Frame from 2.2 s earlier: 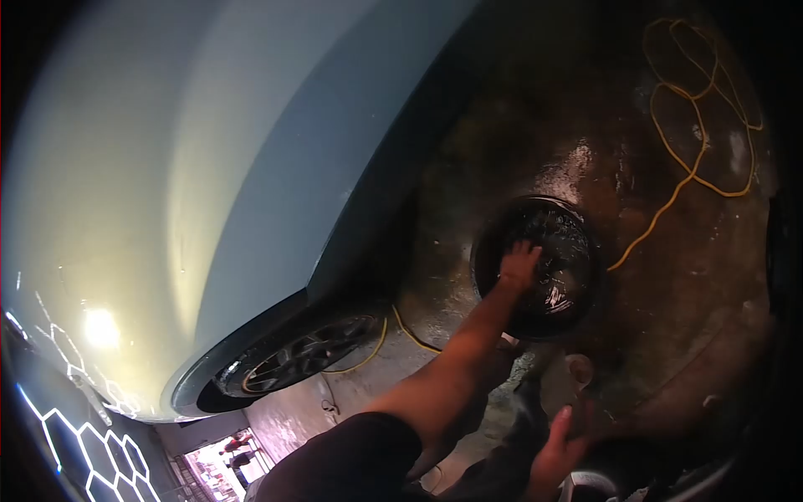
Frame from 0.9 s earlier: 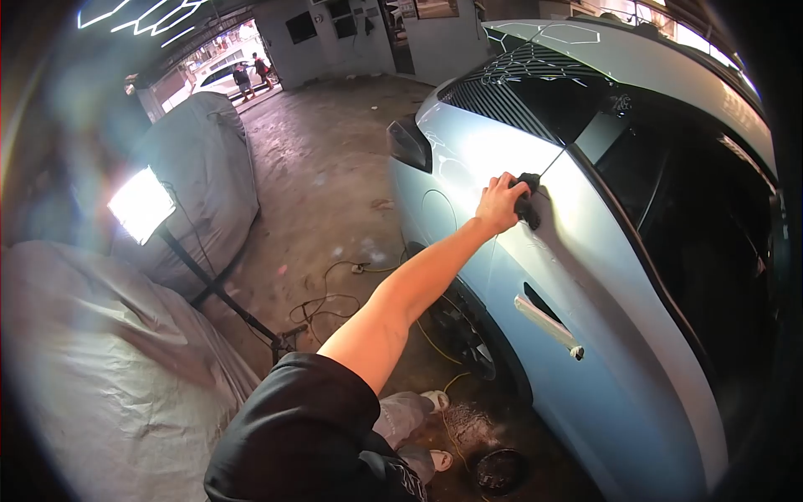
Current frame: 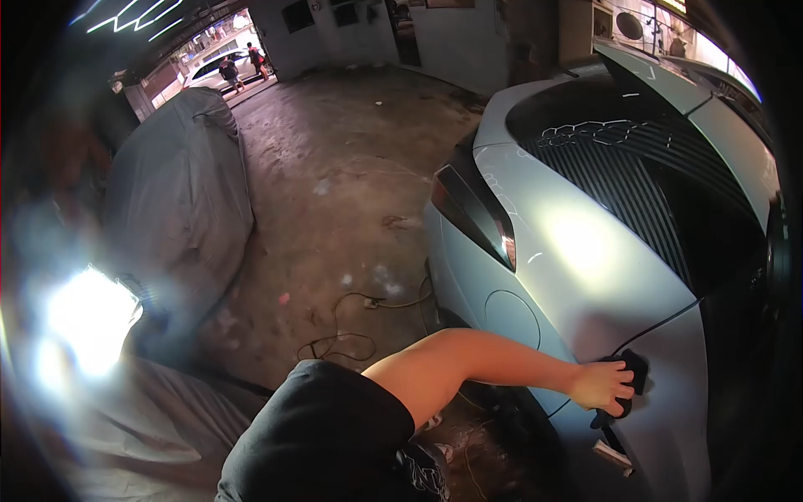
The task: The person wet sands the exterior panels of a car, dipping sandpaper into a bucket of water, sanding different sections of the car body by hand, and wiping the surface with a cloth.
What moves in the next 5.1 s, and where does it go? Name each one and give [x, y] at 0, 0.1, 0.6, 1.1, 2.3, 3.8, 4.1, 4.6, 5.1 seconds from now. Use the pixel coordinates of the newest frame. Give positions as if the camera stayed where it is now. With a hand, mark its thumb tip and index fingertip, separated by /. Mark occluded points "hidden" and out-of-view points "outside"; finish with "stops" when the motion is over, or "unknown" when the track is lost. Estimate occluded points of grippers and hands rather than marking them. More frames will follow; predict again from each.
black wiping cloth: [625, 383] [616, 390] [568, 475] outside [654, 448] [633, 461] stops
gray sandpaper sheet: hidden hidden hidden [533, 492] [609, 476] [611, 474] [590, 448] [596, 480] [582, 450]
left hand: [595, 406]/[604, 407] [588, 416]/[598, 415] [539, 489]/[547, 494] outside [649, 444]/[659, 461] [626, 450]/[633, 478] stops
right hand: [495, 471]/[489, 472] [494, 477]/[487, 477] outside [519, 499]/[528, 492] [605, 451]/[610, 471] [611, 460]/[618, 478] [587, 425]/[601, 442] [599, 461]/[601, 475] [585, 437]/[584, 455]

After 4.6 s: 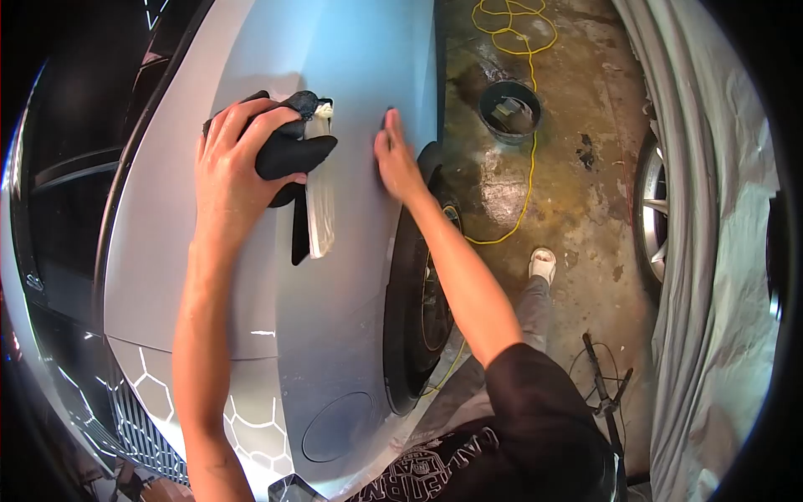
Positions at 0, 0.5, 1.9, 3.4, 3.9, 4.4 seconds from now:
black wiping cloth: [284, 144] [283, 141] [295, 149] [286, 177] [297, 158] [264, 134]
gray sandpaper sheet: [388, 123] [373, 201] [327, 299] [324, 317] [317, 284] [302, 312]
left hand: [292, 174]/[293, 114] [292, 171]/[293, 110] [299, 168]/[294, 106] [299, 163]/[295, 104] [297, 168]/[291, 108] [256, 110]/[243, 65]
right hand: [363, 157]/[378, 122] [355, 226]/[378, 185] [322, 353]/[312, 303] [321, 359]/[315, 311] [307, 323]/[313, 268] [282, 351]/[284, 295]

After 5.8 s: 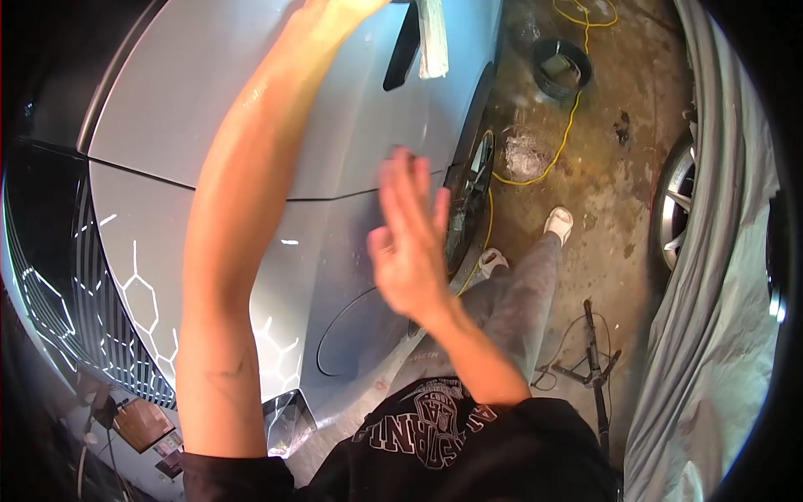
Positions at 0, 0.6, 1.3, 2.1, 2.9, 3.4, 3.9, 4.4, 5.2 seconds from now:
gray sandpaper sheet: [400, 169] [454, 58] [429, 126] [425, 112] [449, 76] [487, 28] [472, 60] [418, 132] [450, 88]
right hand: [359, 231]/[381, 166] [436, 78]/[457, 48] [399, 169]/[421, 112] [405, 158]/[409, 104] [425, 112]/[442, 66] [470, 34]/[483, 28] [452, 69]/[474, 53] [391, 178]/[409, 118] [431, 113]/[438, 68]

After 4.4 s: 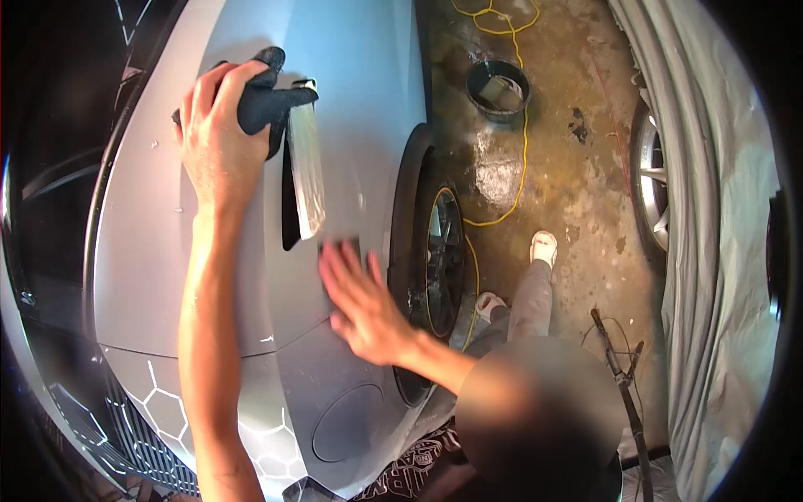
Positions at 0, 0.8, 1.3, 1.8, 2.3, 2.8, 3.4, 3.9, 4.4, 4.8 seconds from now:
black wiping cloth: [261, 100] [226, 96] [233, 93] [236, 99] [256, 136] [251, 116] [247, 93] [250, 101] stops
gray sandpaper sheet: [339, 257] [358, 202] [351, 181] [335, 254] [360, 288] [389, 275] [364, 214] [367, 208] [399, 106] [389, 96]
left hand: [256, 113]/[258, 63] [224, 115]/[221, 65] [231, 115]/[228, 66] [229, 112]/[227, 64] [235, 100]/[231, 57] [232, 111]/[230, 65] [240, 106]/[242, 60] [245, 115]/[247, 68] [242, 117]/[246, 67] [248, 114]/[254, 65]
right hand: [328, 305]/[325, 249] [346, 234]/[341, 186] [340, 227]/[343, 176] [323, 300]/[322, 246] [340, 327]/[351, 280] [376, 303]/[385, 265] [346, 257]/[366, 207] [356, 246]/[369, 200] [386, 122]/[398, 109] [368, 125]/[378, 113]

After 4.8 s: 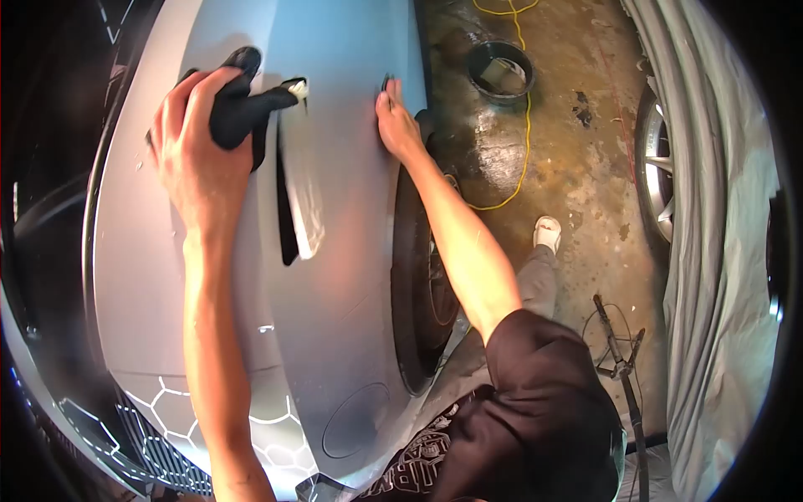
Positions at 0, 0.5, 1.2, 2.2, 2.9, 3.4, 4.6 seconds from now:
black wiping cloth: [236, 108] [236, 105] [210, 105] [217, 117] [222, 114] [221, 110] [216, 106]
gray sandpaper sheet: [388, 87] [332, 123] [351, 104] [360, 197] [368, 87] [355, 212] [488, 243]
left hand: [235, 122]/[235, 71] [234, 115]/[230, 67] [210, 126]/[197, 73] [220, 132]/[214, 89] [223, 129]/[220, 83] [222, 124]/[215, 79] [219, 131]/[209, 76]
right hand: [366, 119]/[377, 104] [319, 166]/[330, 110] [338, 154]/[349, 107] [349, 246]/[350, 193] [354, 116]/[371, 85] [337, 260]/[351, 204] [503, 251]/[484, 236]

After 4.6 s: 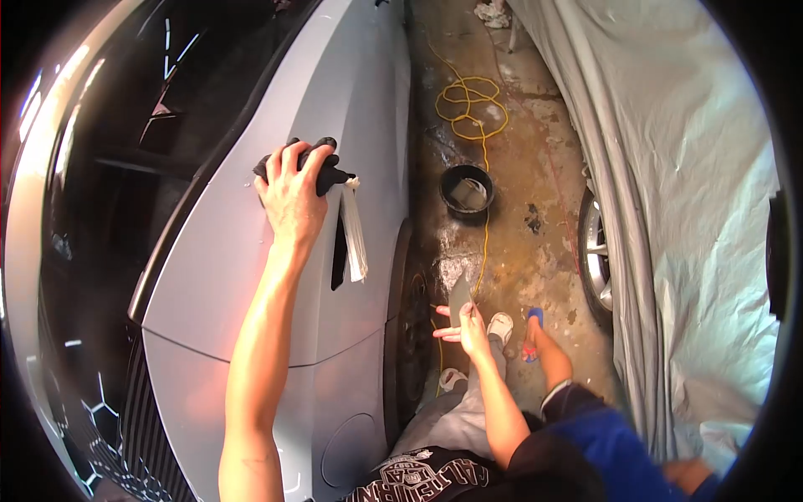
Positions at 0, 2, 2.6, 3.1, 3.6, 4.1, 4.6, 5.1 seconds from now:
black wiping cloth: [320, 169] [273, 315] [218, 150] [215, 182] stops
gray sandpaper sheet: [459, 301] hidden [462, 292] [317, 284] [325, 311] [333, 234] [329, 264] [350, 289]
left hand: [311, 186]/[326, 149] [334, 312]/[322, 318] [211, 156]/[209, 142] [211, 185]/[214, 157] [211, 177]/[213, 155] stops
right hand: [471, 301]/[455, 301] [459, 256]/[468, 266] [459, 297]/[449, 293] [314, 326]/[323, 275] [313, 353]/[331, 301] [304, 267]/[339, 220] [307, 303]/[337, 252] [345, 299]/[352, 260]

